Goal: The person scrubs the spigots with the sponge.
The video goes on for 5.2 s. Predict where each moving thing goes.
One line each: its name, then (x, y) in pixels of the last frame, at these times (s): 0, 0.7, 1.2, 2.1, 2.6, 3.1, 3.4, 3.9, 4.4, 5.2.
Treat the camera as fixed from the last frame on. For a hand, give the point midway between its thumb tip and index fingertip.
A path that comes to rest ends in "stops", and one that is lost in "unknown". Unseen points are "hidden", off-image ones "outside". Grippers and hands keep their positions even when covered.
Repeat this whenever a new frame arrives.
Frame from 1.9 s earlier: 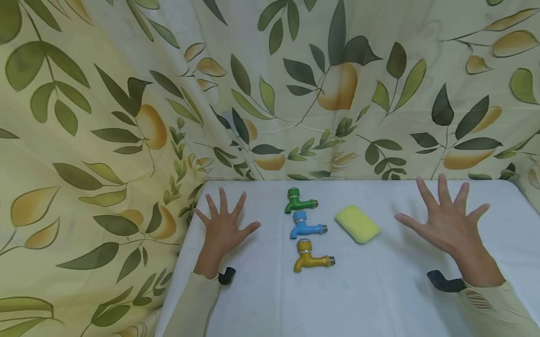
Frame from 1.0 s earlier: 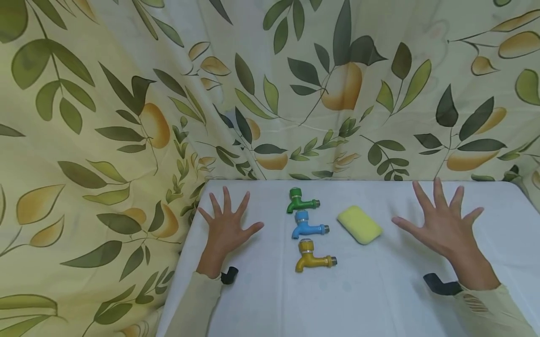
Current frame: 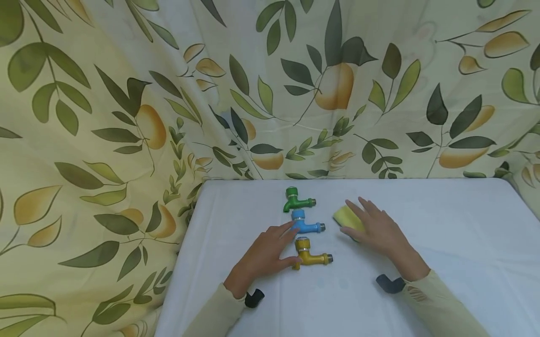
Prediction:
yellow spigot: (308, 257) (308, 257) (308, 255) (307, 233) (307, 228) (309, 229) (310, 231) (310, 230) (309, 235) (313, 233)
yellow sponge with green scouring side: (348, 219) (348, 218) (350, 219) (336, 224) (332, 220) (327, 222) (326, 223) (331, 221) (325, 228) (329, 221)
left hand: (309, 243) (312, 254) (313, 251) (313, 231) (315, 226) (320, 224) (322, 225) (319, 229) stops
right hand: (354, 215) (352, 218) (356, 217) (341, 219) (337, 219) (334, 218) (334, 220) stops

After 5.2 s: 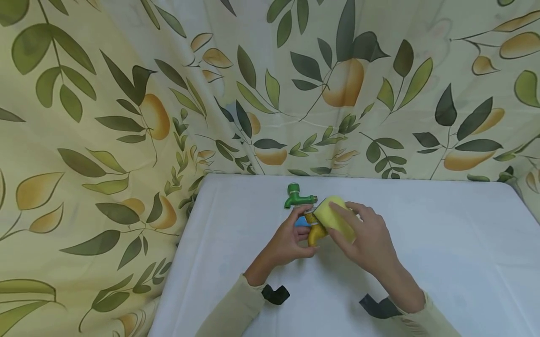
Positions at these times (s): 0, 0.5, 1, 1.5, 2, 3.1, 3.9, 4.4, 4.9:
yellow spigot: (316, 230) (312, 239) (312, 234) (314, 213) (315, 235) (316, 227) (313, 239) (319, 232) (318, 236)
yellow sponge with green scouring side: (335, 219) (327, 228) (331, 229) (329, 234) (333, 222) (345, 220) (334, 230) (341, 219) (340, 220)
left hand: (325, 228) (327, 227) (326, 225) (326, 224) (328, 226) (324, 225) (331, 227) (333, 229) (336, 233)
right hand: (337, 222) (334, 225) (332, 230) (333, 234) (334, 231) (347, 224) (341, 229) (343, 224) (342, 224)

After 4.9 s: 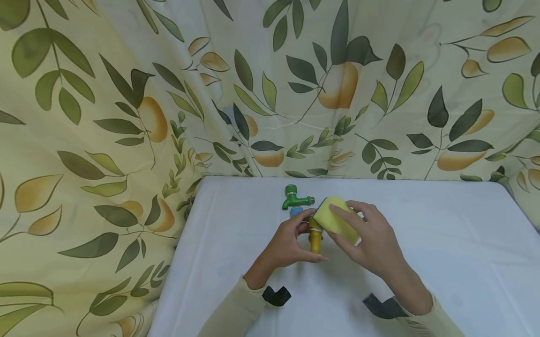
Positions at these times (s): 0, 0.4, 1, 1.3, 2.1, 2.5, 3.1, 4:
yellow spigot: (315, 236) (313, 235) (313, 232) (312, 232) (304, 230) (304, 229) (302, 233) (321, 235)
yellow sponge with green scouring side: (337, 220) (334, 221) (337, 218) (335, 219) (329, 236) (329, 239) (330, 235) (344, 222)
left hand: (332, 233) (332, 232) (329, 229) (329, 230) (331, 231) (330, 230) (328, 231) (319, 227)
right hand: (338, 223) (339, 224) (340, 224) (339, 226) (337, 237) (336, 240) (337, 234) (349, 220)

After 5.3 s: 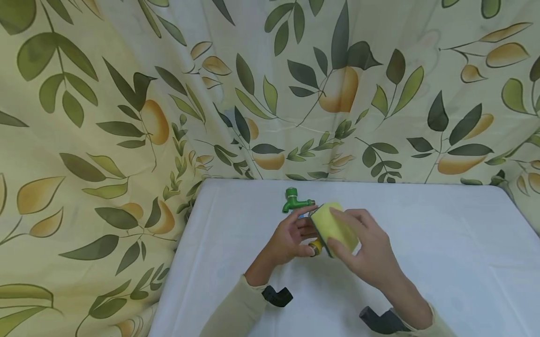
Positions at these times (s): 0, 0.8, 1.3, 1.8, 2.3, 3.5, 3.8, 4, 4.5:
yellow spigot: (317, 242) (313, 213) (315, 230) (319, 236) (316, 236) (305, 211) stops
yellow sponge with green scouring side: (334, 228) (329, 239) (337, 226) (338, 222) (335, 228) hidden hidden (332, 225) (331, 223)
left hand: (323, 226) (320, 223) (320, 222) (323, 227) (320, 225) (305, 209) stops

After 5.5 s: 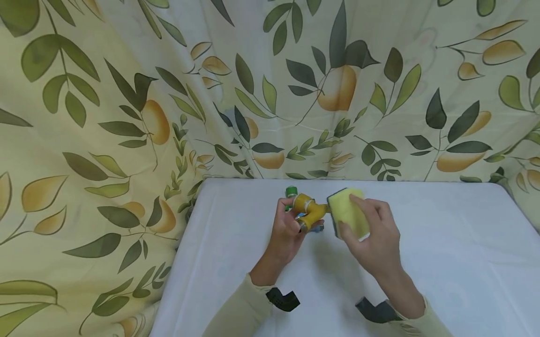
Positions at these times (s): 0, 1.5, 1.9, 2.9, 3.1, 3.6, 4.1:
yellow spigot: (313, 213) (318, 231) (318, 231) (313, 225) stops
left hand: (307, 208) (330, 227) (335, 235) (332, 228) (332, 226) (333, 230) (335, 232)

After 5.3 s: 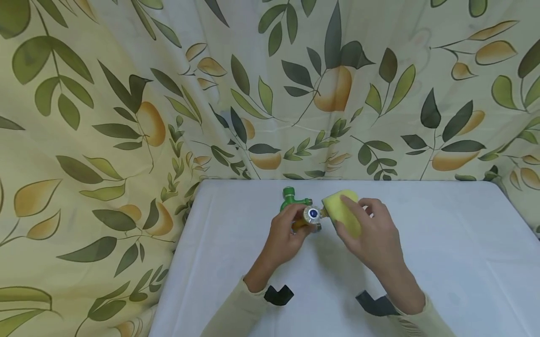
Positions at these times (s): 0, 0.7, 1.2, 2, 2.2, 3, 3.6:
yellow spigot: (309, 218) (307, 214) (308, 214) (314, 218) (315, 223) (321, 237) (315, 222)
left hand: (323, 217) (320, 214) (320, 216) (319, 219) (322, 222) (327, 231) (323, 224)

